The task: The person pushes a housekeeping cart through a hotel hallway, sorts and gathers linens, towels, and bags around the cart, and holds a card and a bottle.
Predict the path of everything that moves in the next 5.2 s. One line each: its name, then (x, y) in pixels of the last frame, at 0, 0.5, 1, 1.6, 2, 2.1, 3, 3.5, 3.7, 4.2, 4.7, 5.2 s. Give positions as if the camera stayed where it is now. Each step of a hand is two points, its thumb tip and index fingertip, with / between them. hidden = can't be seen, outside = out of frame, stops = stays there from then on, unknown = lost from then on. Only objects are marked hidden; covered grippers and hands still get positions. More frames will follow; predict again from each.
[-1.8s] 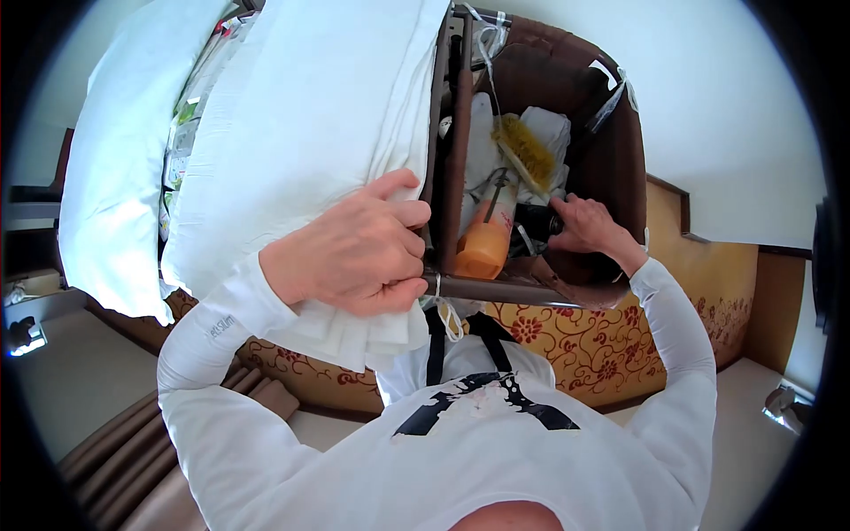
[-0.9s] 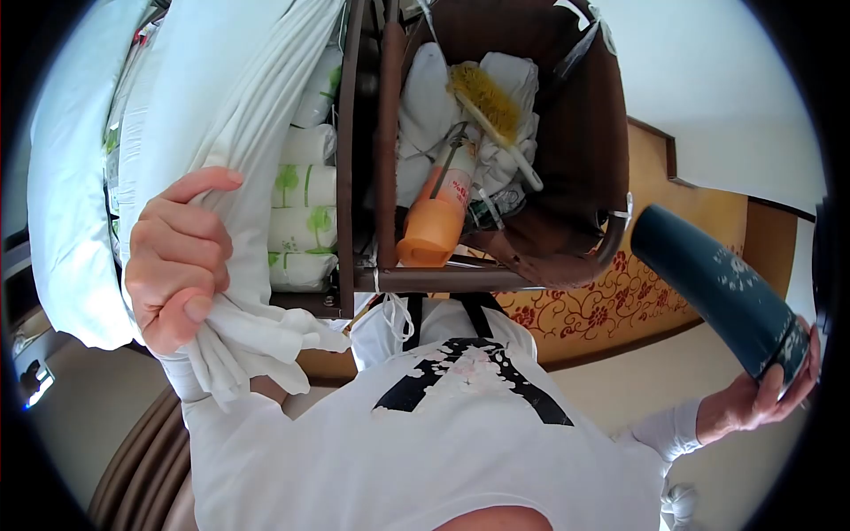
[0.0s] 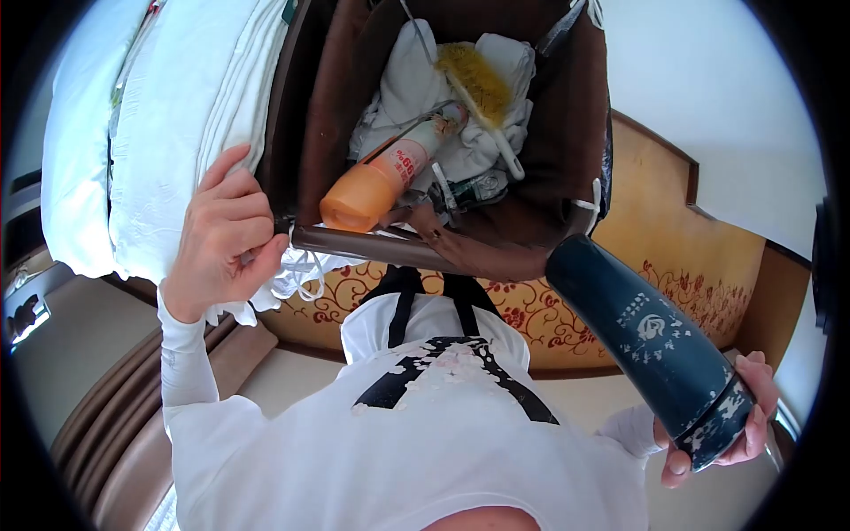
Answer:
dark teal thermos: (651, 352) (612, 391) (471, 366) (437, 419) (448, 471) (450, 475) (448, 492) (448, 494) (446, 508) (435, 499) outside (399, 504)
left hand: (278, 239)/(250, 249) (423, 364)/(415, 366) (474, 316)/(477, 319) (460, 394)/(467, 377) (459, 441)/(463, 427) (459, 445)/(462, 432) (454, 470)/(454, 459) (452, 473)/(449, 459) (446, 502)/(442, 489) (436, 479)/(434, 467) (423, 460)/(426, 444) (419, 446)/(421, 428)
right hand: (677, 466)/(759, 410) (611, 416)/(614, 413) (483, 396)/(459, 373) (436, 459)/(390, 440) (458, 491)/(414, 489) (462, 494)/(418, 494) (462, 503)/(424, 511) (461, 501)/(427, 513) (461, 504)/(426, 515) (455, 514)/(412, 517) outside (323, 427)/(326, 404)

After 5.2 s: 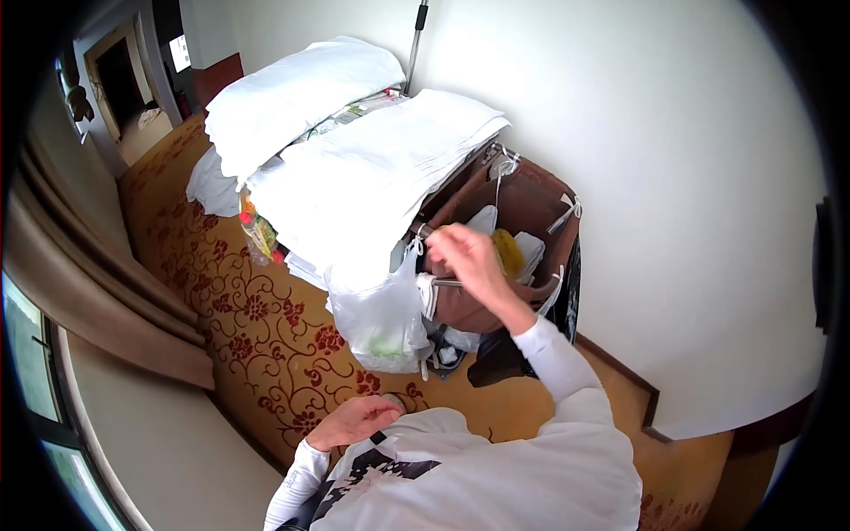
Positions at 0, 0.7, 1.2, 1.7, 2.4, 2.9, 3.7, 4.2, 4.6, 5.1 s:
dark teal thermos: (305, 514) (325, 468) (262, 423) (167, 336) (141, 252) (178, 182) (200, 167) (214, 147) (219, 137) (232, 125)
teal key card: hidden hidden hidden (455, 99) (257, 133) (275, 124) (266, 138) (258, 119) stops
stack of folded white towels: (385, 173) (385, 173) (385, 173) (385, 173) (385, 173) (385, 173) (385, 173) (385, 173) (387, 152) (392, 135)
stack of smooth white linens: (299, 100) (299, 100) (299, 100) (299, 100) (299, 100) (299, 100) (299, 100) (285, 105) (277, 111) (277, 117)
left hand: (398, 417)/(399, 414) (389, 350)/(391, 351) (353, 321)/(360, 323) (260, 265)/(274, 265) (201, 190)/(232, 189) (241, 138)/(269, 139) (261, 123)/(272, 125) (248, 107)/(253, 105) stops
right hand: (435, 240)/(430, 248) (470, 149)/(472, 158) (471, 152)/(476, 163) (462, 95)/(467, 111) (277, 126)/(273, 121) (293, 116)/(296, 118) (302, 111)/(305, 117) (306, 101)/(306, 107) (317, 122)/(333, 127) (337, 95)/(359, 109)

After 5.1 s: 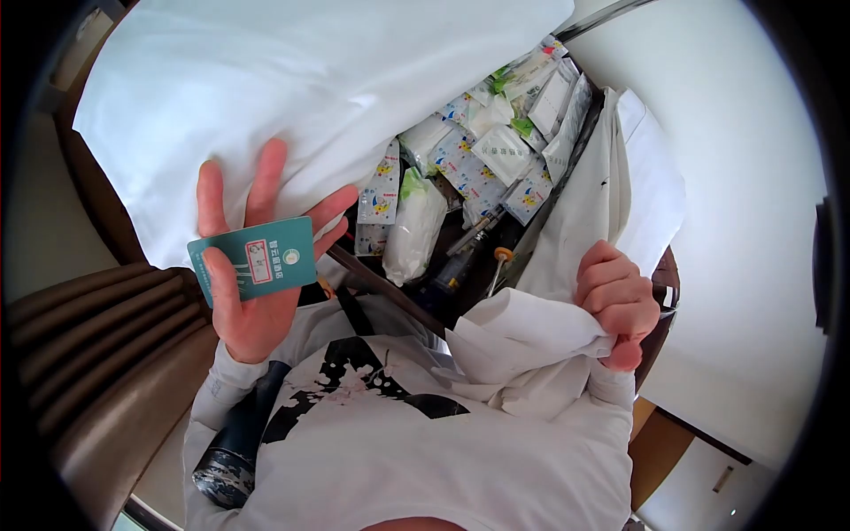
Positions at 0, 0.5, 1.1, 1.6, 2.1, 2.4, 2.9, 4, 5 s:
dark teal thermos: (242, 435) (290, 417) (281, 421) (271, 425) (262, 424) (261, 421) (253, 436) (250, 454) (265, 524)
teal key card: (252, 260) (264, 254) (264, 255) (262, 255) (262, 257) (263, 257) (262, 264) (402, 277) (283, 344)
small clear bottle with silver cap: (452, 272) (452, 272) (452, 272) (452, 272) (452, 272) (452, 272) (452, 272) (564, 204) (388, 233)
black and orange screwdriver: (503, 252) (503, 252) (503, 252) (503, 252) (479, 281) (485, 305) (442, 252) stops
stack of folded white towels: (591, 259) (587, 257) (585, 261) (549, 369) stops
stack of smooth white linens: (286, 93) (305, 95) (293, 111) (289, 109) (281, 125) (278, 143) (255, 162) (141, 153) (141, 153)
left hand: (191, 252)/(207, 156) (201, 249)/(214, 154) (201, 249)/(219, 153) (202, 247)/(224, 152) (202, 246)/(230, 156) (206, 246)/(238, 156) (210, 252)/(244, 160) (390, 288)/(406, 277) (231, 322)/(379, 252)
right hand: (621, 380)/(612, 322) (548, 409)/(537, 358) (536, 431)/(522, 387) (484, 343)/(459, 308) (474, 326)/(483, 326) (475, 377)/(495, 361) (495, 265)/(485, 261) (644, 212)/(609, 157) (494, 345)/(387, 143)

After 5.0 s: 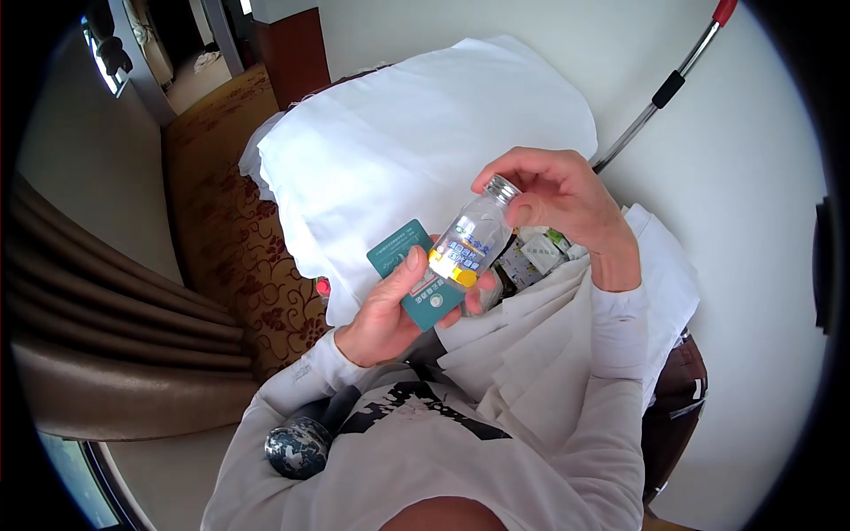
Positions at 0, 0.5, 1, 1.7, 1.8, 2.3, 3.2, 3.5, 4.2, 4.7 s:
dark teal thermos: (311, 433) (308, 453) (312, 462) (314, 464) (315, 463) (315, 462) (315, 460) (316, 459) (314, 456) (310, 452)
teal key card: (416, 273) (400, 282) (401, 291) (407, 296) (408, 295) (406, 295) (402, 295) (403, 294) (414, 297) (405, 287)
small clear bottle with silver cap: (474, 234) (461, 234) (456, 240) (462, 242) (462, 240) (463, 241) (459, 243) (454, 241) (445, 248) (448, 234)
left hand: (409, 240)/(468, 246) (417, 259)/(455, 258) (418, 271)/(456, 263) (428, 275)/(460, 259) (429, 274)/(461, 259) unknown
right hand: (506, 222)/(481, 188) (480, 175)/(441, 178) (475, 179)/(434, 185) (479, 179)/(433, 186) (479, 179)/(434, 186) (475, 181)/(433, 188) (478, 180)/(427, 186) (477, 179)/(430, 186) (457, 213)/(454, 218) (462, 186)/(435, 196)

